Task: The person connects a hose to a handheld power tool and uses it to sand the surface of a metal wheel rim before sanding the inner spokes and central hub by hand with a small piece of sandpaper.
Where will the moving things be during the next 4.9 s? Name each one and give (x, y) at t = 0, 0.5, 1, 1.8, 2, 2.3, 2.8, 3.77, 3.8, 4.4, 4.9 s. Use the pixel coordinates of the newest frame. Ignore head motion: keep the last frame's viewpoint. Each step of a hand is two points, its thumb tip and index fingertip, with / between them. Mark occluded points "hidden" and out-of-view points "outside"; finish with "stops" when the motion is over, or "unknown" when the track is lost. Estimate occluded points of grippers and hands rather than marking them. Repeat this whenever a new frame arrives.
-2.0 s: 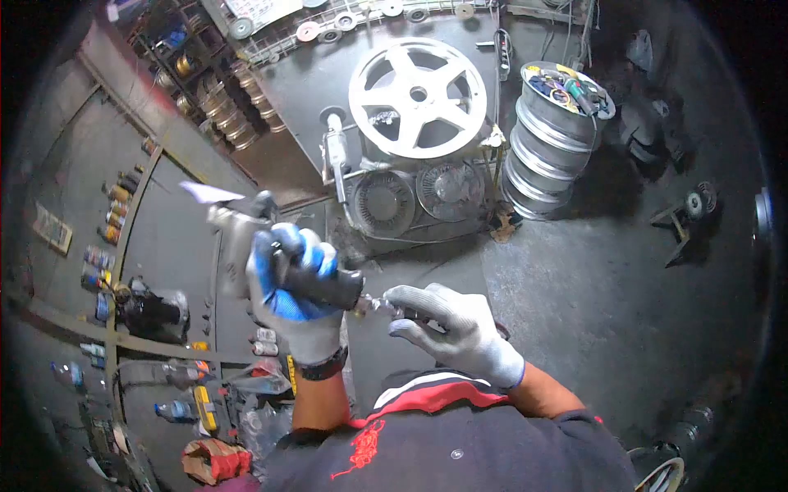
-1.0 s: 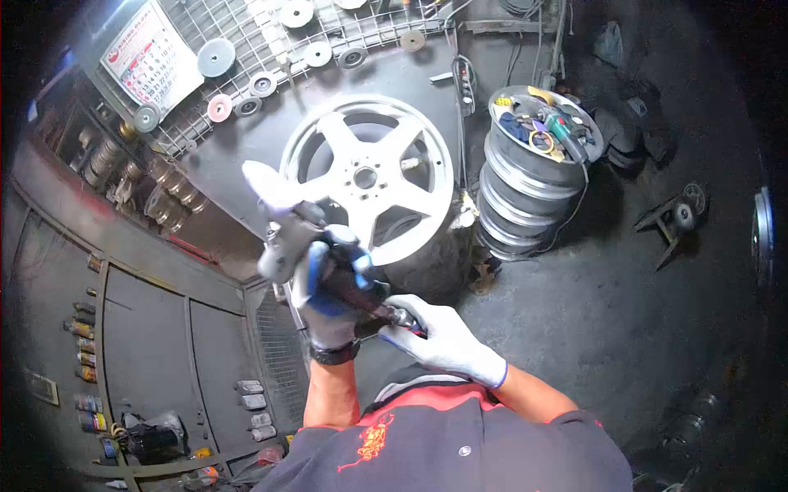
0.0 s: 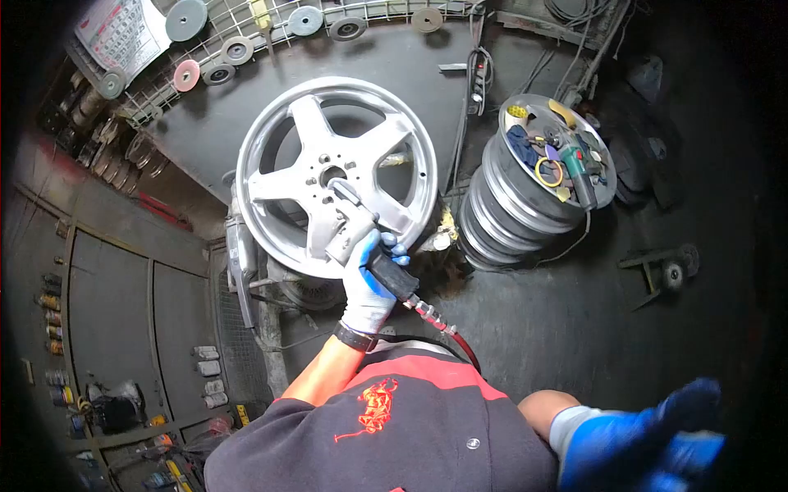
pneumatic sander with black handle: (356, 234) (490, 220) (588, 208) (554, 219) stops
red air hose with metal coupler: (454, 336) (488, 333) (529, 286) (508, 294) (512, 295) (514, 295) (514, 291) (512, 290) (512, 290) (509, 288) (511, 295)
left hand: (368, 230)/(380, 232) (523, 244)/(495, 210) (538, 289)/(535, 261) (519, 288)/(514, 279) (520, 287)/(516, 279) (522, 286)/(517, 278) (520, 284)/(517, 275) (519, 284)/(515, 275) (519, 284)/(515, 274) (518, 285)/(509, 273) (516, 288)/(513, 279)
right hand: (698, 433)/(720, 411) (465, 274)/(478, 248) (566, 206)/(558, 203) (540, 210)/(531, 224) stops

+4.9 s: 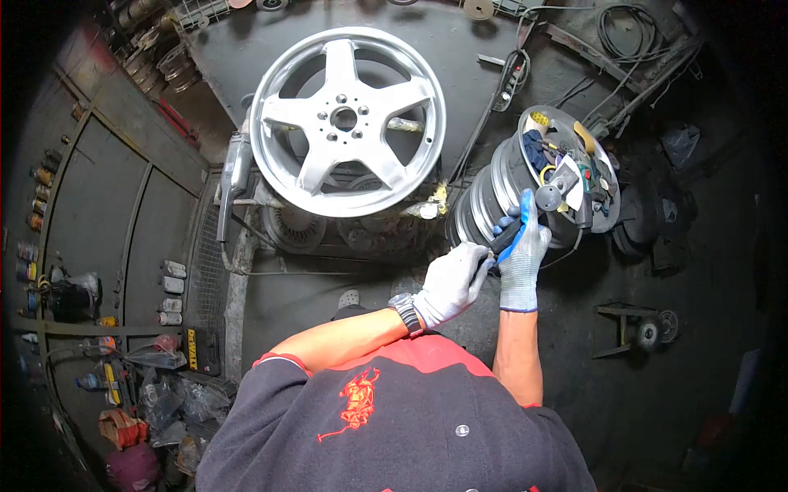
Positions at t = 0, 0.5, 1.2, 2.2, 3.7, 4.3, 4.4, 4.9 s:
pneumatic sander with black handle: (544, 202) (545, 203) (543, 207) (542, 205) (545, 202) (544, 206) (543, 205) (506, 239)
red air hose with metal coupler: (480, 267) (479, 269) (477, 273) (477, 271) (475, 269) (476, 270) (476, 270) (449, 320)
left hand: (487, 262)/(486, 250) (486, 264)/(485, 253) (485, 269)/(484, 256) (481, 268)/(483, 255) (488, 273)/(481, 247) (484, 267)/(485, 251) (486, 269)/(485, 251) (288, 209)/(287, 210)
right hand: (530, 188)/(520, 206) (528, 191)/(519, 202) (527, 196)/(518, 205) (526, 192)/(514, 207) (529, 191)/(518, 205) (529, 194)/(517, 201) (525, 195)/(515, 200) (481, 239)/(482, 233)

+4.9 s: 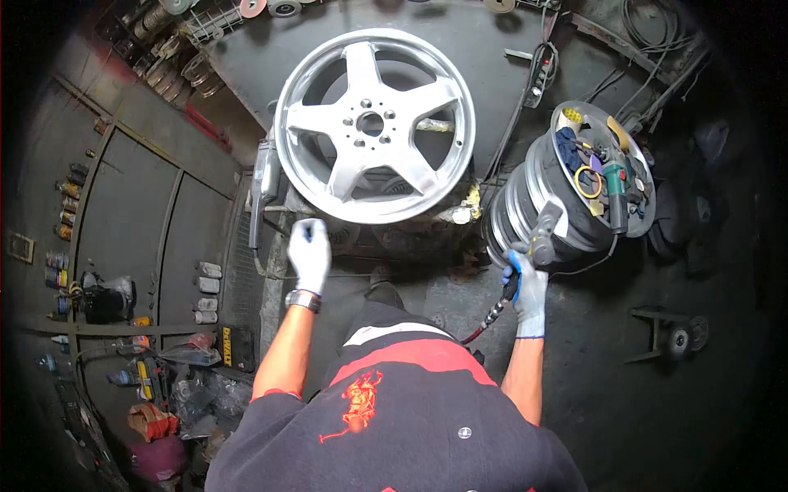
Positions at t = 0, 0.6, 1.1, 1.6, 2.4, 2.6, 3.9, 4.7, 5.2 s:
pneumatic sander with black handle: (538, 248) (513, 151) (483, 74) (484, 146) (471, 264) (464, 237) (345, 167) (351, 165) (348, 171)
red air hose with metal coupler: (478, 331) (447, 223) (439, 158) (422, 215) (367, 357) (335, 342) (302, 247) (339, 240) (338, 236)
left hand: (317, 219)/(316, 220) (282, 174)/(287, 177) (288, 176)/(297, 182) (285, 87)/(287, 101) (289, 208)/(290, 203) (271, 204)/(273, 197) (344, 182)/(347, 170) (356, 168)/(357, 164) (349, 172)/(349, 170)
right hand: (513, 249)/(514, 242) (489, 150)/(492, 147) (466, 79)/(470, 81) (461, 150)/(468, 149) (442, 266)/(453, 262) (416, 268)/(434, 247) (338, 202)/(344, 202) (355, 208)/(365, 197) (351, 212)/(363, 198)

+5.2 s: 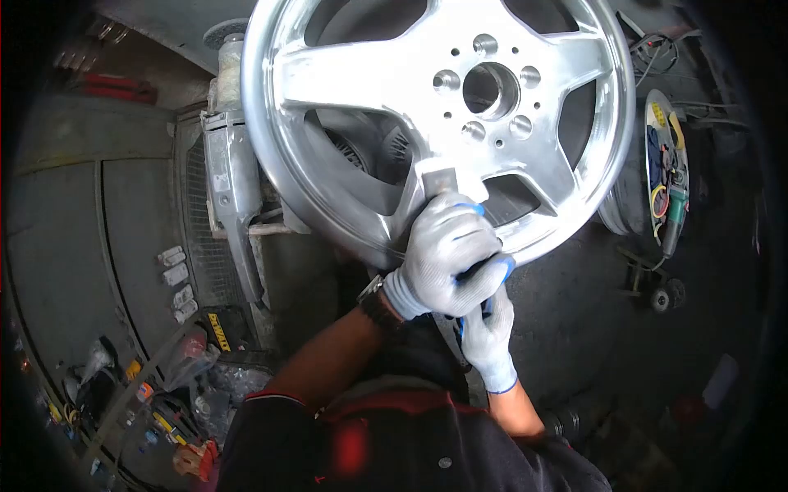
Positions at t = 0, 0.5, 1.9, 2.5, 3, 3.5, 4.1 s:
pneumatic sander with black handle: (453, 212) (450, 214) (466, 174) (461, 173) (448, 192) (463, 171) (450, 183)
red air hose with metal coupler: (458, 344) (454, 355) (474, 326) (469, 330) (462, 331) (464, 332) hidden
left hand: (492, 254)/(491, 250) (499, 257)/(485, 254) (518, 206)/(510, 203) (516, 205)/(499, 206) (498, 232)/(489, 228) (522, 201)/(504, 205) (495, 206)/(495, 206)
right hand: (462, 290)/(473, 256) (464, 294)/(469, 267) (487, 255)/(487, 228) (481, 254)/(482, 226) (472, 271)/(473, 244) (480, 245)/(478, 221) (466, 253)/(470, 225)

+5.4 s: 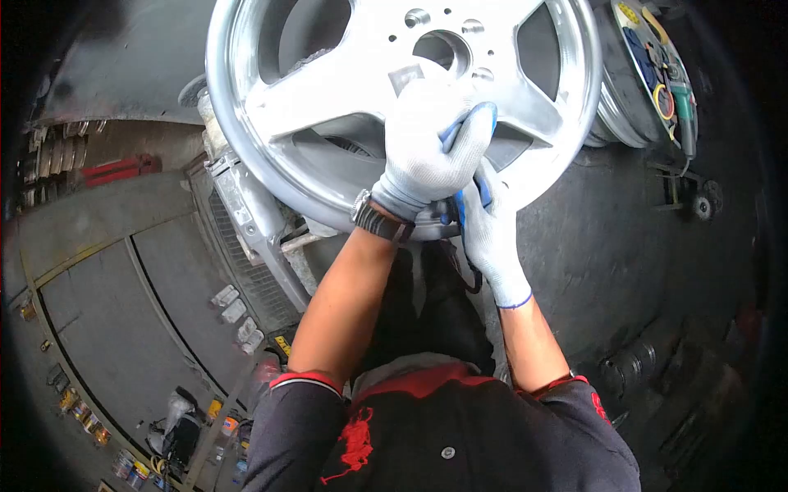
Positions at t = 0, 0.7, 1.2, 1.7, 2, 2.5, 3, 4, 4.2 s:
pneumatic sander with black handle: (421, 103) (422, 135) (425, 112) (426, 99) (424, 100) (423, 108) (420, 128) (426, 106) (420, 142)
left hand: (469, 113)/(477, 107) (468, 151)/(471, 156) (472, 128)/(476, 131) (471, 113)/(477, 119) (471, 118)/(475, 127) (469, 121)/(474, 128) (470, 137)/(472, 144) (472, 123)/(475, 127) (463, 150)/(466, 155)
right hand: (456, 180)/(453, 153) (463, 203)/(456, 177) (458, 190)/(452, 162) (457, 177)/(450, 150) (459, 179)/(453, 148) (458, 187)/(455, 156) (457, 201)/(455, 173) (458, 184)/(453, 153) (454, 209)/(451, 179)

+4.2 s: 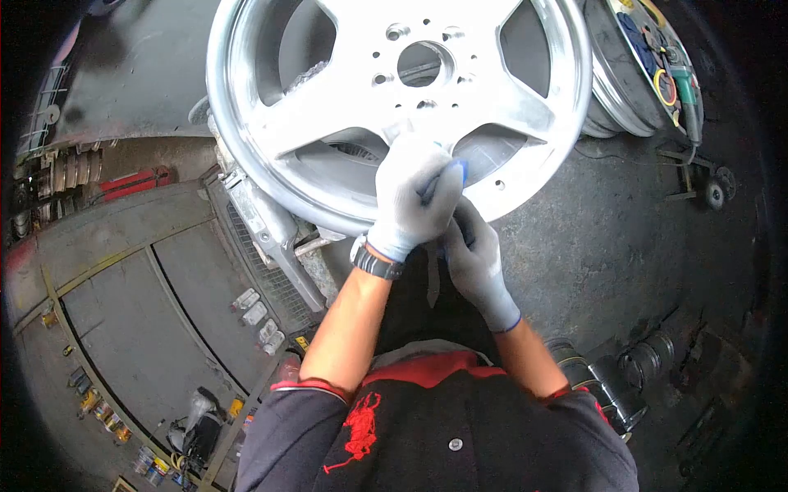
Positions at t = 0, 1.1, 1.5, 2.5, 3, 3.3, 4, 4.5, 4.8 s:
pneumatic sander with black handle: (409, 150) (410, 115) (411, 134) (420, 129) (410, 149) (408, 123) (415, 133) (412, 120) (413, 129)
left hand: (447, 156)/(452, 160) (450, 134)/(456, 138) (456, 156)/(456, 152) (457, 148)/(459, 150) (445, 165)/(449, 168) (454, 147)/(459, 134) (460, 151)/(461, 144) (465, 144)/(466, 138) (458, 147)/(459, 141)
right hand: (447, 211)/(444, 182) (446, 189)/(442, 157) (442, 203)/(438, 176) (440, 199)/(437, 171) (440, 215)/(436, 187) (444, 197)/(438, 171) (451, 203)/(444, 181) (448, 190)/(440, 169) (450, 197)/(443, 176)

